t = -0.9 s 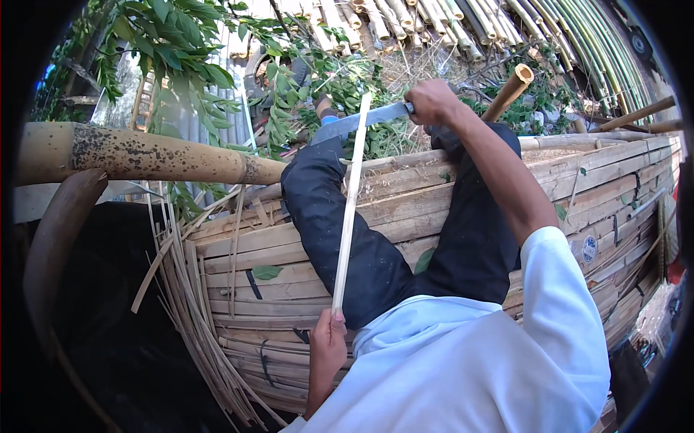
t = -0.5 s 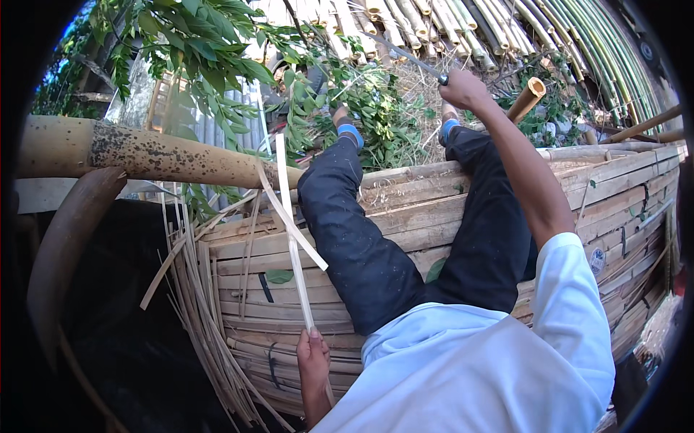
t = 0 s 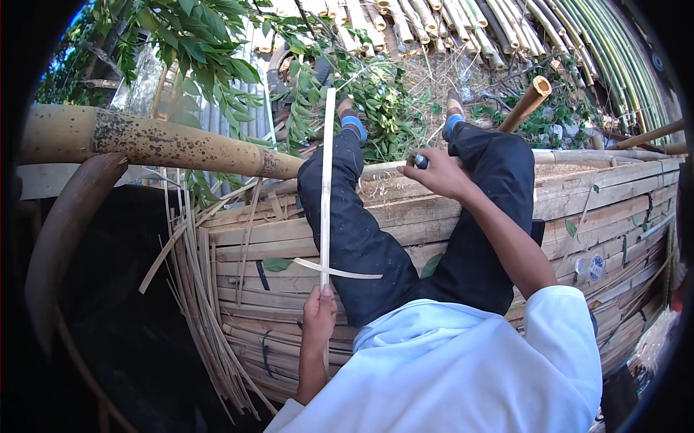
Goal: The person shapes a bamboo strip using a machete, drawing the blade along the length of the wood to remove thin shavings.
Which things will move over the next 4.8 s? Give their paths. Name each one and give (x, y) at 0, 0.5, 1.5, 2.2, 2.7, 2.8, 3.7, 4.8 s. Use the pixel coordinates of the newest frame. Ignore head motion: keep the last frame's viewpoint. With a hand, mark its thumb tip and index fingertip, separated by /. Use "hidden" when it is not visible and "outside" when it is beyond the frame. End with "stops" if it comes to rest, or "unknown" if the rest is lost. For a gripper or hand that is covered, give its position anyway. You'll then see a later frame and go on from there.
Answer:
machete with dark handle: (415, 160) (323, 249) (357, 175) (402, 130) (348, 186) (352, 194) (365, 215) (389, 122)
long pale bamboo strip: (325, 222) (289, 240) (337, 206) (384, 194) (387, 181) (388, 179) (397, 188) (377, 196)
thin curved bamboo shaving: (337, 272) (312, 270) hidden hidden hidden hidden hidden hidden
left hand: (325, 284)/(332, 297) (299, 283)/(308, 293) (336, 262)/(347, 276) (358, 270)/(359, 289) (370, 228)/(376, 246) (370, 226)/(378, 247) (381, 235)/(377, 252) (364, 230)/(365, 247)
right hand: (401, 167)/(414, 170) (356, 273)/(357, 248) (389, 206)/(398, 195) (381, 176)/(392, 190) (384, 222)/(402, 212) (391, 221)/(414, 208) (396, 223)/(427, 207) (413, 145)/(431, 164)

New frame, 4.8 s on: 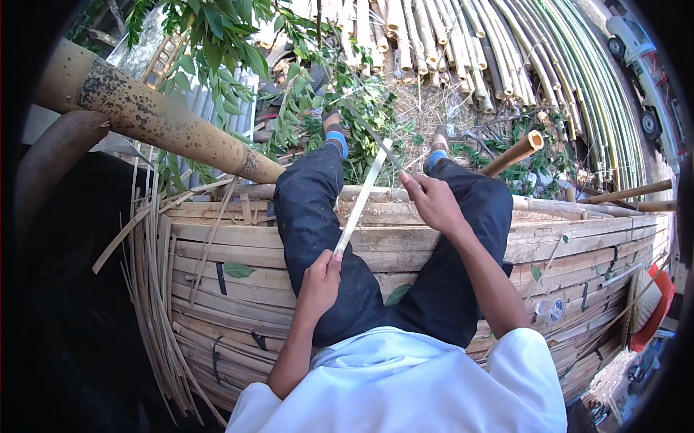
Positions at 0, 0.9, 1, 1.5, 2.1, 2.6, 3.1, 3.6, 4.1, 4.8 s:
machete with dark handle: (382, 145) (337, 236) (339, 232) (340, 231) (457, 137) (335, 190) (311, 245) (321, 242) (332, 236) (428, 130)
long pale bamboo strip: (355, 216) (365, 221) (364, 221) (358, 220) (331, 238) (321, 224) (342, 219) (356, 221) (357, 223) (323, 224)
left hand: (337, 250)/(334, 267) (349, 255)/(344, 264) (345, 255)/(341, 266) (338, 259)/(334, 269) (312, 282)/(306, 295) (312, 265)/(311, 280) (332, 270)/(329, 273) (341, 267)/(340, 264) (336, 266)/(335, 268) (308, 274)/(312, 284)
right hand: (402, 173)/(413, 194) (367, 246)/(403, 236) (370, 244)/(405, 234) (371, 241)/(407, 228) (458, 139)/(474, 165) (367, 213)/(391, 214) (345, 259)/(374, 249) (355, 257)/(386, 247) (369, 246)/(402, 233) (449, 155)/(459, 171)

